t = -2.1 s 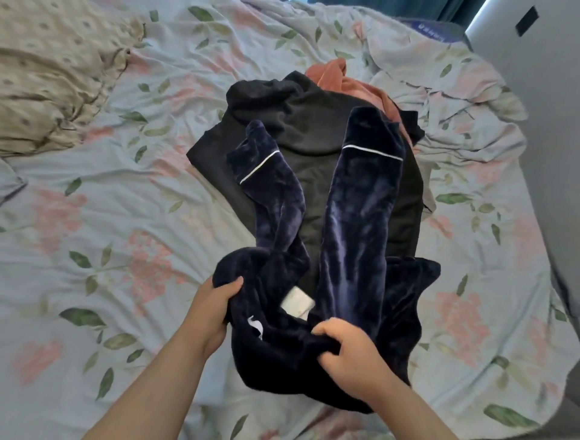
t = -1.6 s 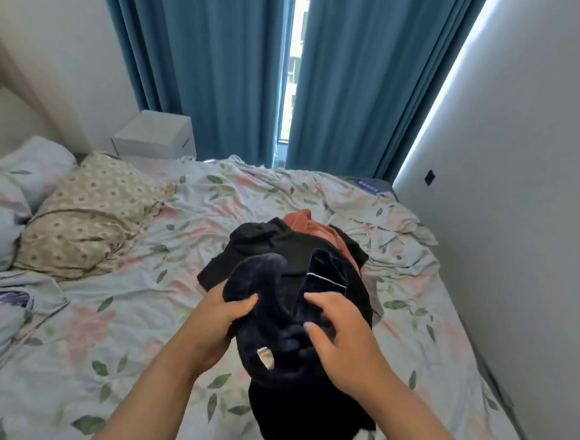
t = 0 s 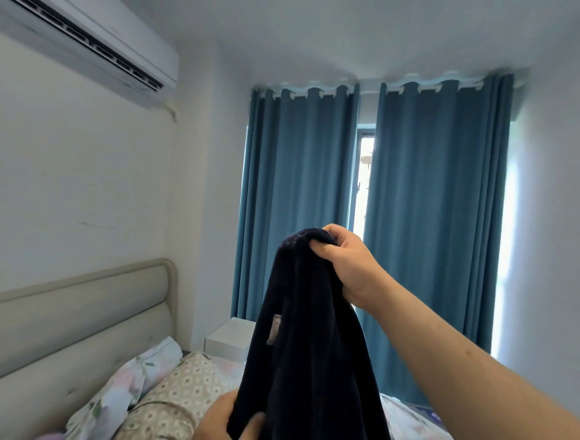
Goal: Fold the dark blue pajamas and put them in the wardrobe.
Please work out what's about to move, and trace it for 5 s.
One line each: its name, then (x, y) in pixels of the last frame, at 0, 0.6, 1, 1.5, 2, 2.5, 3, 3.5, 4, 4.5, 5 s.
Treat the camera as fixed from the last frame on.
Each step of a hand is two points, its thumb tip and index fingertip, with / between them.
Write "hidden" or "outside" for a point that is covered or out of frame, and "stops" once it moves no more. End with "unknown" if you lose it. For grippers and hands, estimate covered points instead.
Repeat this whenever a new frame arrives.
dark blue velvet pajama top: (310, 354) (306, 366) (283, 338) (201, 366) (50, 416) outside outside outside outside outside outside
left hand: (249, 407)/(258, 382) (226, 241)/(230, 248) (210, 248)/(200, 276) (40, 277)/(11, 301) outside outside outside outside outside outside outside
right hand: (307, 242)/(313, 246) (390, 292)/(387, 294) (359, 217)/(351, 229) (288, 228)/(304, 249) (171, 269)/(195, 286) (111, 288)/(126, 302) (102, 356)/(112, 364) outside outside (210, 383)/(205, 386) (220, 357)/(219, 364)

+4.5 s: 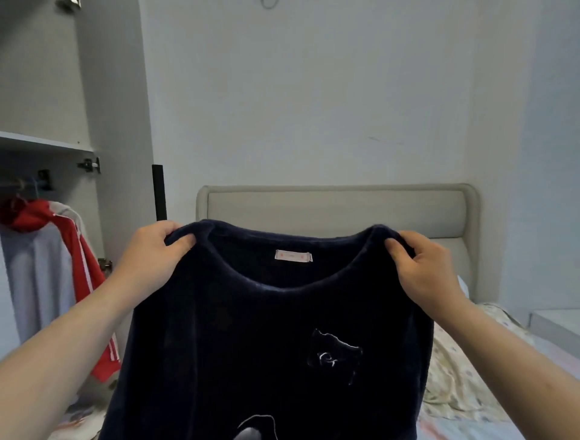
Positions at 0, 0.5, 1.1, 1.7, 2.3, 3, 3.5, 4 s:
dark blue velvet pajama top: (276, 354) (316, 325) (289, 425) (285, 426) (285, 438) outside outside outside
left hand: (193, 234)/(192, 243) (208, 191)/(211, 200) (242, 338)/(245, 344) (239, 349)/(242, 353) (263, 360)/(257, 342) outside outside outside
right hand: (388, 236)/(386, 246) (419, 203)/(415, 215) (352, 350)/(354, 360) (334, 353)/(330, 353) (307, 360)/(319, 346) outside outside outside

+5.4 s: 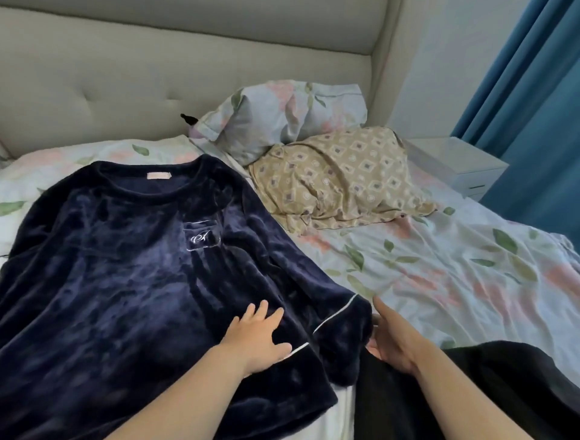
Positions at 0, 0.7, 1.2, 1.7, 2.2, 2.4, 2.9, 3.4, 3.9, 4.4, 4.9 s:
dark blue velvet pajama top: (150, 299) (199, 283) (215, 265) (252, 243) (269, 242) (270, 244) (232, 257) (162, 272) (121, 307) (111, 332) (125, 319)
left hand: (286, 341)/(281, 301) (328, 300)/(318, 299) (310, 244)/(309, 256) (304, 211)/(302, 217) (317, 204)/(307, 201) (311, 209)/(308, 206) (292, 206)/(285, 213) (247, 230)/(250, 218) (220, 314)/(224, 326) (228, 375)/(220, 360) (232, 341)/(227, 342)
right hand: (371, 293)/(347, 311) (359, 286)/(344, 290) (394, 272)/(391, 259) (402, 297)/(386, 263) (371, 311)/(365, 280) (386, 282)/(388, 277) (409, 273)/(400, 271) (353, 308)/(353, 298) (284, 367)/(278, 378) (303, 396)/(305, 387) (267, 293)/(266, 312)

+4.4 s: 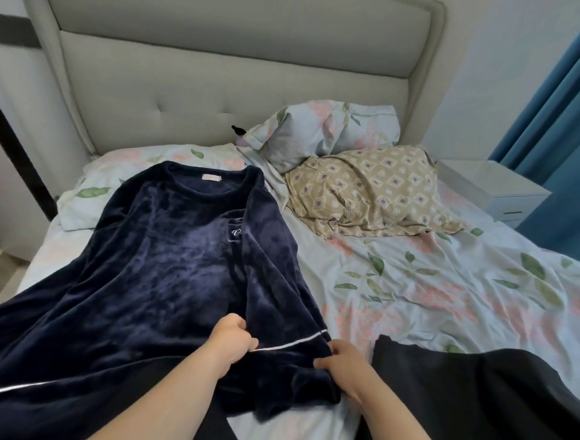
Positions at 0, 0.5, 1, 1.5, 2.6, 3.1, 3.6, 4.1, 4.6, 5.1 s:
dark blue velvet pajama top: (172, 290) (180, 284) (184, 270) (209, 252) (222, 252) (216, 248) (196, 257) (177, 273) (170, 293) (139, 295)
left hand: (256, 342)/(250, 329) (261, 315)/(257, 316) (251, 353)/(247, 352) (254, 240)/(242, 257) (248, 197)/(252, 204) (230, 233)/(233, 238) (252, 281)/(260, 272) (260, 323)/(250, 327) (254, 344)/(249, 338) (82, 313)/(83, 328)
right hand: (317, 368)/(319, 361) (293, 281)/(290, 297) (289, 241)/(281, 247) (287, 236)/(283, 232) (285, 236)/(292, 220) (269, 256)/(271, 227) (275, 246)/(278, 228) (279, 307)/(286, 312) (303, 314)/(304, 326) (213, 289)/(220, 277)

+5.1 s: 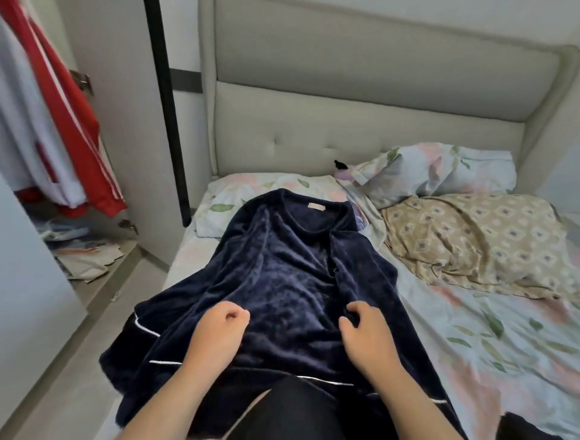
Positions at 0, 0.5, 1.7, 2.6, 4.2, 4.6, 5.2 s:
dark blue velvet pajama top: (285, 308) (279, 305) (262, 300) (289, 312) hidden (301, 279) (295, 282)
left hand: (243, 315)/(242, 327) (147, 340)/(140, 337) (157, 325)/(158, 322) (145, 392)/(157, 367) unknown
right hand: (341, 317)/(344, 306) (179, 329)/(185, 313) (190, 312)/(188, 312) (211, 378)/(225, 353) unknown

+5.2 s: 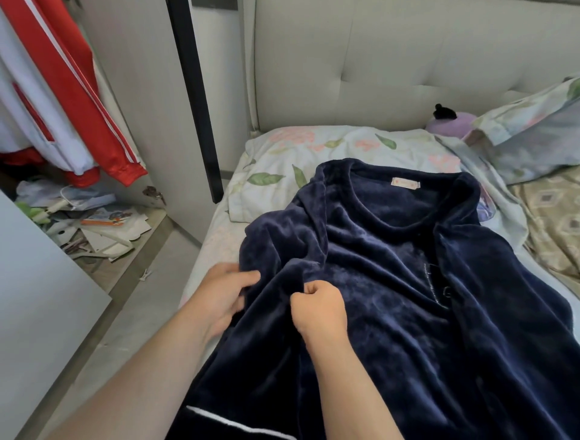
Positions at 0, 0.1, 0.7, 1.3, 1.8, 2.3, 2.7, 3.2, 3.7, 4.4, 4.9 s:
dark blue velvet pajama top: (385, 318) (382, 317) (382, 339) (393, 356) (410, 409) outside (399, 424) (386, 415) outside outside outside
left hand: (261, 279)/(260, 272) (271, 314)/(267, 309) (230, 319)/(241, 318) (222, 354)/(240, 352) (223, 416)/(232, 406) outside outside outside (162, 431)/outside (322, 307)/(326, 307) outside
right hand: (301, 306)/(305, 302) (306, 306)/(296, 296) (303, 309)/(301, 308) (291, 340)/(279, 335) (263, 421)/(256, 397) (249, 412)/(222, 435) outside/(271, 398) outside/(285, 415) outside outside outside

